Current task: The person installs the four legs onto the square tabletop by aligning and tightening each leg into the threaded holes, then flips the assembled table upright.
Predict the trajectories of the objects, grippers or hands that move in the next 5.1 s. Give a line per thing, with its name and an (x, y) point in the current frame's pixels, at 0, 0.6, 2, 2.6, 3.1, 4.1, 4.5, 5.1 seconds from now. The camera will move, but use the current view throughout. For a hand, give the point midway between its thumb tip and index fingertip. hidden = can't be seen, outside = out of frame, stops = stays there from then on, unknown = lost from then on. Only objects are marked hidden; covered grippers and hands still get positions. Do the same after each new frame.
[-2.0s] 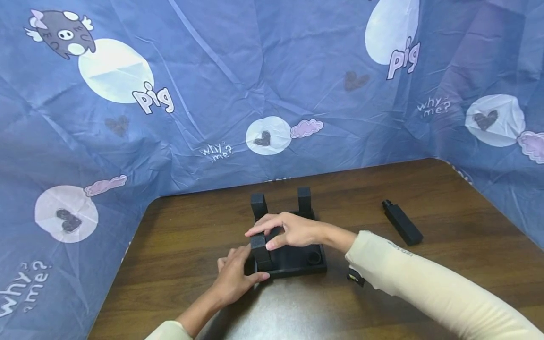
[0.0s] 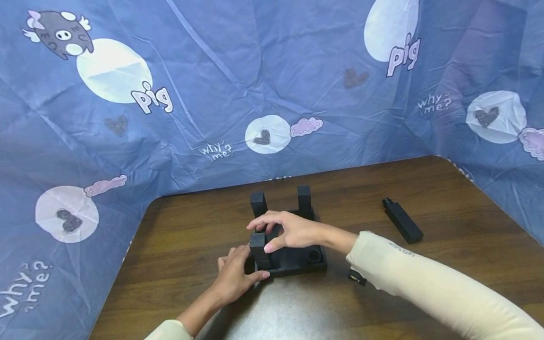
black table leg: (403, 221) (403, 221) (403, 221) (403, 221) (402, 221) (400, 221) (392, 216) (386, 205)
right hand: (255, 235) (302, 226) (385, 220) (402, 221) (404, 226) (395, 227) (381, 212) (378, 195)

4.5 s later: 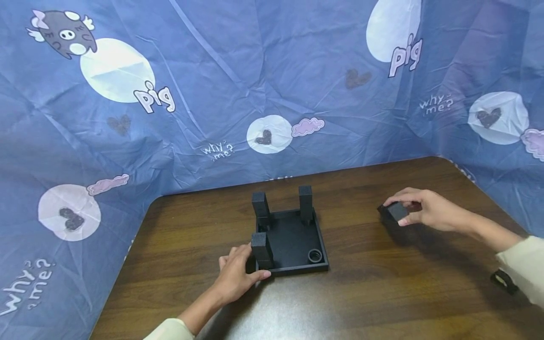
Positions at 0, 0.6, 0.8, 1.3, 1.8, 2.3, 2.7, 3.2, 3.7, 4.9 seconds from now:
black table leg: (394, 216) (388, 205) (386, 204) (362, 212) (333, 222) (318, 236) (316, 239) stops
right hand: (382, 212) (380, 195) (378, 194) (354, 202) (327, 213) (312, 225) (312, 230) (312, 233) (313, 239) (307, 228)

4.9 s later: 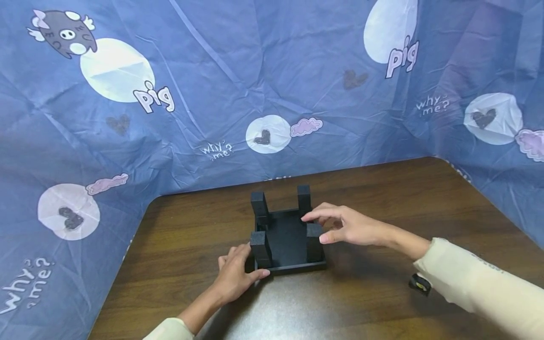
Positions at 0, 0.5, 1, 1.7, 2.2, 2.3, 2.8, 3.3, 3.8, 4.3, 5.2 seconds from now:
left hand: (262, 251) (262, 250) (262, 250) (263, 250) (262, 250) (262, 250) (263, 251) (262, 250) (259, 252) (245, 250) (249, 241)
right hand: (305, 227) (308, 231) (307, 230) (305, 225) (304, 225) (303, 226) (305, 229) (305, 229) (307, 222) (319, 219) (321, 232)

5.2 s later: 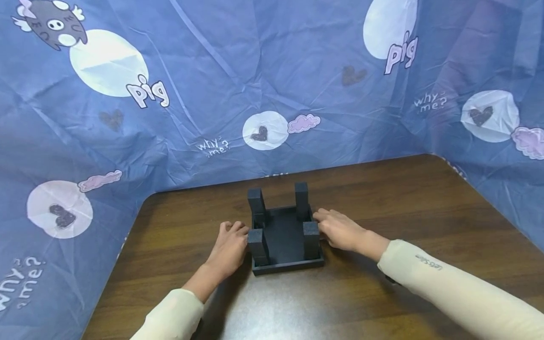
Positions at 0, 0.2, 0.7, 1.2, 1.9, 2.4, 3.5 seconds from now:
black square tabletop with attached legs: (286, 239) (286, 239) (286, 239) (286, 238) (288, 237) (287, 224) (298, 231)
black table leg: (258, 246) (258, 246) (258, 247) (257, 245) (252, 221) (252, 187) hidden
black table leg: (311, 240) (311, 240) (311, 240) (314, 236) (315, 211) (313, 180) hidden
right hand: (318, 230) (318, 232) (316, 231) (323, 226) (325, 226) (326, 221) (329, 218)

